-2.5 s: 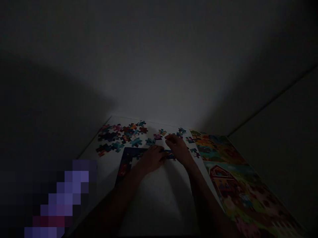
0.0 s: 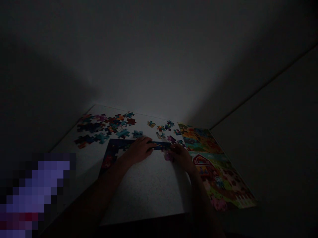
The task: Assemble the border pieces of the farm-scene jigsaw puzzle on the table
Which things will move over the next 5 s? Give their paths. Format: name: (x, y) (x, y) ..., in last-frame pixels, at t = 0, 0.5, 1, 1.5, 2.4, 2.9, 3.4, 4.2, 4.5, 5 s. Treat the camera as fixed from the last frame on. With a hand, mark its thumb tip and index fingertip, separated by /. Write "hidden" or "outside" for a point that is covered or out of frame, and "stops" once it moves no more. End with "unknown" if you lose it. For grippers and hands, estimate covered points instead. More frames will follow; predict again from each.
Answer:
right hand: (169, 151)/(171, 148) (169, 152)/(171, 149) (166, 156)/(170, 150) (167, 158)/(170, 151) (169, 158)/(171, 152) (168, 159)/(172, 153) (171, 158)/(174, 151) (173, 155)/(172, 150) stops

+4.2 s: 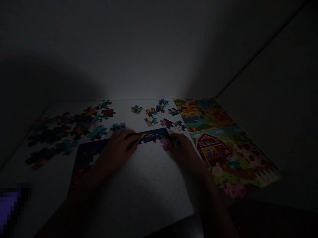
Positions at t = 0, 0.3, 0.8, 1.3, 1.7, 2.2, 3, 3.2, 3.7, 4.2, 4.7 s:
left hand: (137, 142)/(142, 138) (137, 142)/(141, 137) (137, 142)/(141, 138) (137, 142)/(142, 138) (128, 139)/(134, 134) (64, 207)/(73, 183) unknown
right hand: (169, 145)/(168, 137) (169, 144)/(165, 138) (169, 144)/(164, 139) (166, 145)/(164, 139) (165, 144)/(165, 139) (164, 145)/(165, 140) (165, 144)/(165, 139) (165, 144)/(165, 139) (170, 136)/(168, 135) (177, 116)/(174, 114) (164, 122)/(167, 119)

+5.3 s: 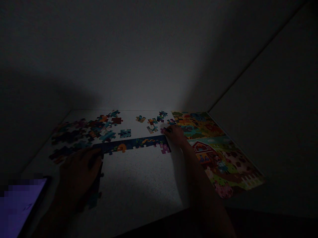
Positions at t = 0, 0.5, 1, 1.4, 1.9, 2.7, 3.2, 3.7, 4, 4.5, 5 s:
purple jigsaw piece: (164, 131) (165, 131) (166, 130) (167, 131) (168, 133) (167, 150) (168, 153) (166, 155) stops
left hand: (98, 154)/(98, 151) (98, 155)/(98, 151) (97, 155)/(99, 151) (91, 159)/(99, 150) (94, 158)/(100, 151) stops
right hand: (163, 130)/(166, 130) (164, 131)/(168, 129) (165, 127)/(170, 128) (167, 129)/(168, 125) (167, 132)/(168, 128) (170, 148)/(172, 143) (171, 151)/(171, 146) (169, 155)/(168, 151) stops

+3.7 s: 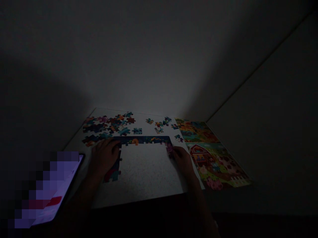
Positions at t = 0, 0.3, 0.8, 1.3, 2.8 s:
left hand: (116, 146)/(119, 142) (116, 146)/(119, 142) (117, 146)/(119, 142) (116, 146)/(119, 141) (164, 151)/(170, 152)
right hand: (173, 151)/(172, 148) (174, 152)/(171, 149) (174, 153)/(171, 150) (174, 153)/(171, 150) (173, 159)/(170, 153)

